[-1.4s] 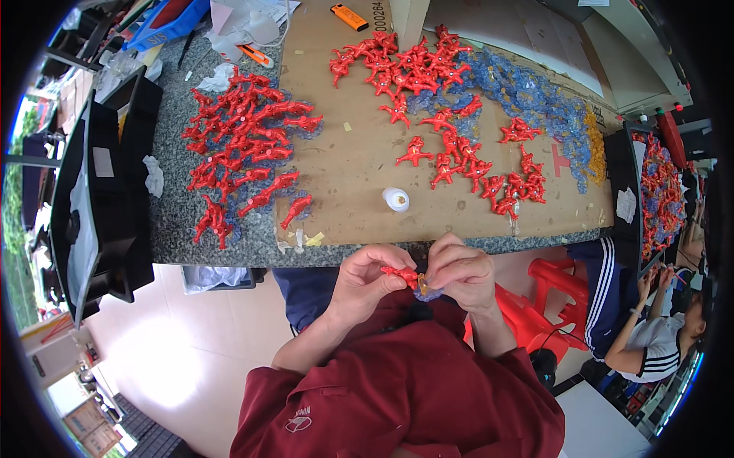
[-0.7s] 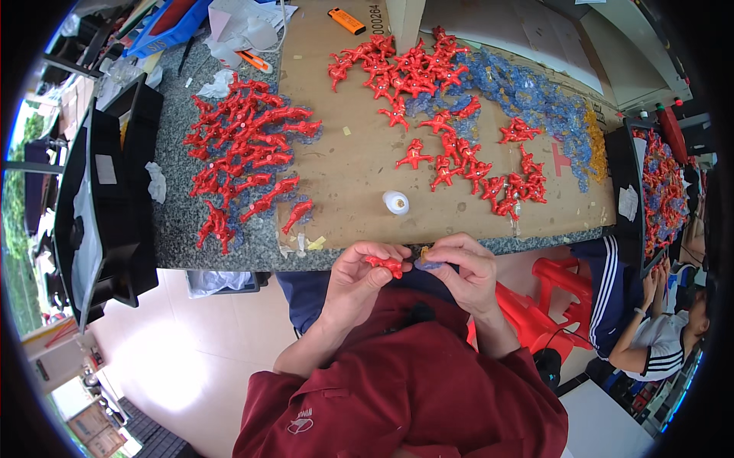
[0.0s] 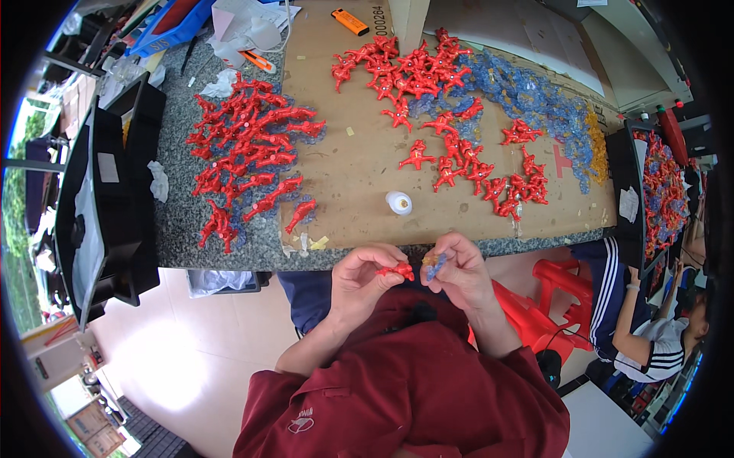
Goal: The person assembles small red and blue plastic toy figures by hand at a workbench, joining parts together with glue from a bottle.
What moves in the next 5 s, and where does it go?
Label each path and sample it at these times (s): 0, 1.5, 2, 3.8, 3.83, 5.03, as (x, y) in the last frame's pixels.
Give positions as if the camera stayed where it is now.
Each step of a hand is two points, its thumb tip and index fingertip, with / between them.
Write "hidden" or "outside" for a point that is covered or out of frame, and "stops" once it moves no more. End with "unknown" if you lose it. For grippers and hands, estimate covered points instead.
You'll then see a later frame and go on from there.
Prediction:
white glue bottle: (399, 203) (399, 203) (399, 203) (451, 216) (456, 218) (455, 274)
red toy figure body: (398, 271) (403, 280) (396, 287) (331, 179) stops
translucent blue toy part: (434, 266) (422, 285) (412, 299) (336, 173) stops
red toy figure body: (417, 156) (417, 156) (417, 156) (414, 156) (413, 156) (385, 248)
left hand: (399, 279)/(391, 264) (406, 287)/(396, 281) (393, 292)/(389, 289) (417, 180)/(421, 154) (421, 176)/(425, 149) (369, 245)/(389, 233)
right hand: (435, 269)/(433, 253) (423, 287)/(424, 268) (408, 302)/(412, 285) (428, 224)/(440, 198) (436, 225)/(450, 198) (433, 281)/(444, 250)

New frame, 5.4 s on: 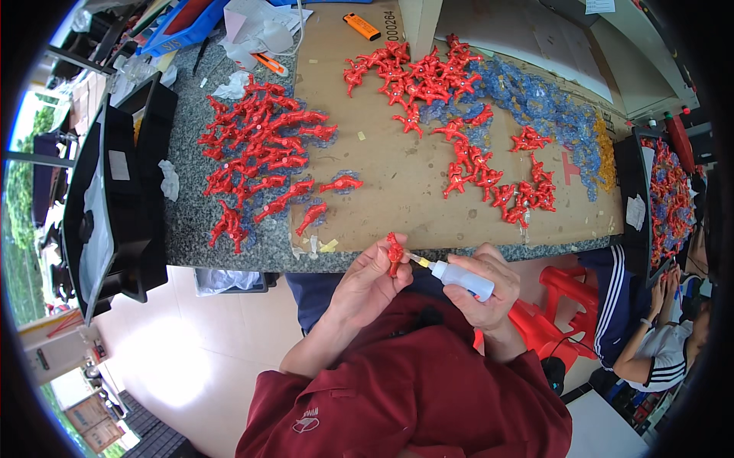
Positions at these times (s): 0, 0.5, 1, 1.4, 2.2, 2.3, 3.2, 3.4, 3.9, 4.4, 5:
white glue bottle: (463, 279) (474, 273) (410, 199) stops
red toy figure body: (395, 253) (396, 254) (390, 257) (401, 257) (415, 265) (415, 271) (416, 277) (420, 282) (415, 292) (412, 296) (362, 203)
translucent blue toy part: hidden hidden hidden hidden (438, 248) (442, 257) (433, 284) (437, 288) (428, 303) (423, 307) (384, 245)
left hand: (378, 249)/(402, 238) (379, 249)/(405, 238) (376, 258)/(393, 241) (385, 255)/(407, 243) (405, 270)/(421, 253) (407, 275)/(417, 256) (412, 280)/(410, 272) (414, 282)/(415, 276) (409, 290)/(406, 291) (407, 293)/(405, 294) (360, 215)/(363, 195)
right hand: (441, 286)/(453, 257) (449, 282)/(463, 249) (407, 212)/(414, 185) (490, 134)/(498, 129) (448, 258)/(443, 240) (446, 264)/(440, 246) (435, 287)/(434, 268) (431, 293)/(434, 273) (424, 305)/(433, 290) (421, 309)/(426, 294) (409, 216)/(418, 190)

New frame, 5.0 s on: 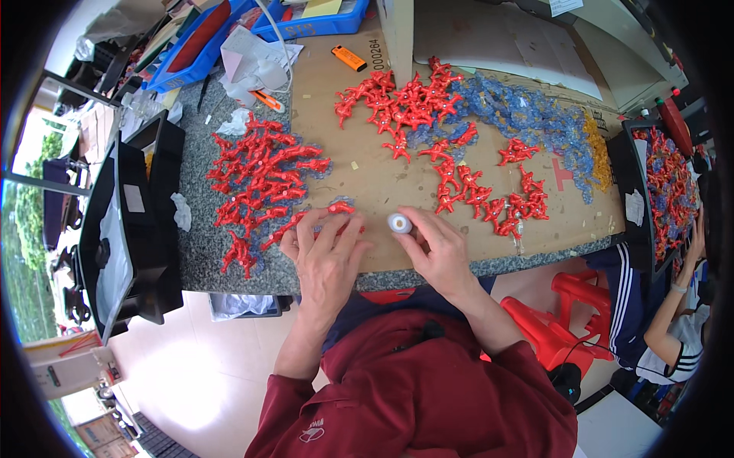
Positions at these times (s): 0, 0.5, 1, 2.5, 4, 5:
white glue bottle: (399, 223) (500, 237) (446, 259) (444, 293) (407, 225) (448, 284)
translucent blue toy part: (375, 266) (344, 223) stops
red toy figure body: (445, 199) (442, 201) (423, 276) (389, 270) (388, 273) (362, 266)
small cluster of red toy figures: (517, 152) (517, 152) (517, 152) (517, 152) (509, 156) (513, 171)
left hand: (354, 240)/(355, 221) (446, 207)/(437, 182) (418, 280)/(423, 257) (372, 266)/(390, 270) (373, 271)/(396, 266) (354, 266)/(359, 256)
right hand: (401, 237)/(408, 212) (486, 243)/(498, 220) (431, 261)/(446, 238) (430, 304)/(440, 276) (498, 150)/(501, 132) (436, 292)/(444, 262)

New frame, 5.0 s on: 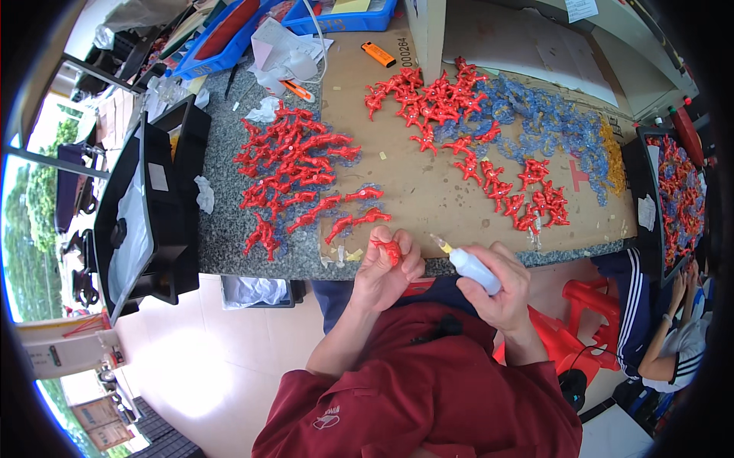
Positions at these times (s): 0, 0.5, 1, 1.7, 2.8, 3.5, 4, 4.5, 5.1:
white glue bottle: (474, 270) (461, 294) (461, 291) (460, 284) (437, 205) stops
red toy figure body: (390, 251) (393, 255) (393, 255) (390, 252) (400, 264) (425, 265) (435, 269) (433, 277) (435, 281)
translucent blue toy part: hidden hidden hidden hidden hidden (502, 190) (454, 259) (458, 285) (458, 288)
left hand: (382, 250)/(388, 240) (384, 256)/(387, 247) (384, 256)/(388, 246) (389, 258)/(388, 241) (391, 268)/(405, 254) (415, 266)/(431, 256) (424, 266)/(441, 264) (429, 280)/(432, 269) (434, 284)/(433, 274)
right hand: (460, 279)/(470, 250) (445, 303)/(453, 277) (446, 302)/(452, 276) (445, 294)/(451, 271) (491, 191)/(496, 170) (506, 201)/(509, 180) (462, 276)/(451, 246) (459, 291)/(460, 276) (458, 292)/(458, 277)

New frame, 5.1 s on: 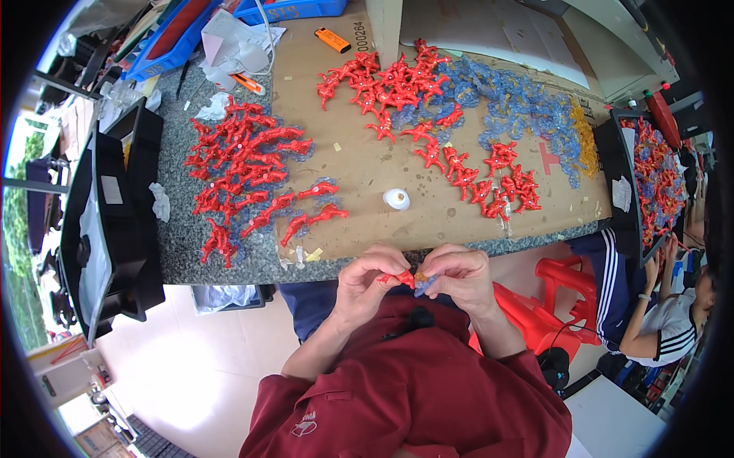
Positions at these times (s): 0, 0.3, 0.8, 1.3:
translucent blue toy part: (425, 284) (427, 283) (422, 285) (405, 297)
right hand: (426, 287)/(424, 272) (427, 285)/(426, 271) (423, 287)/(421, 272) (407, 298)/(412, 278)

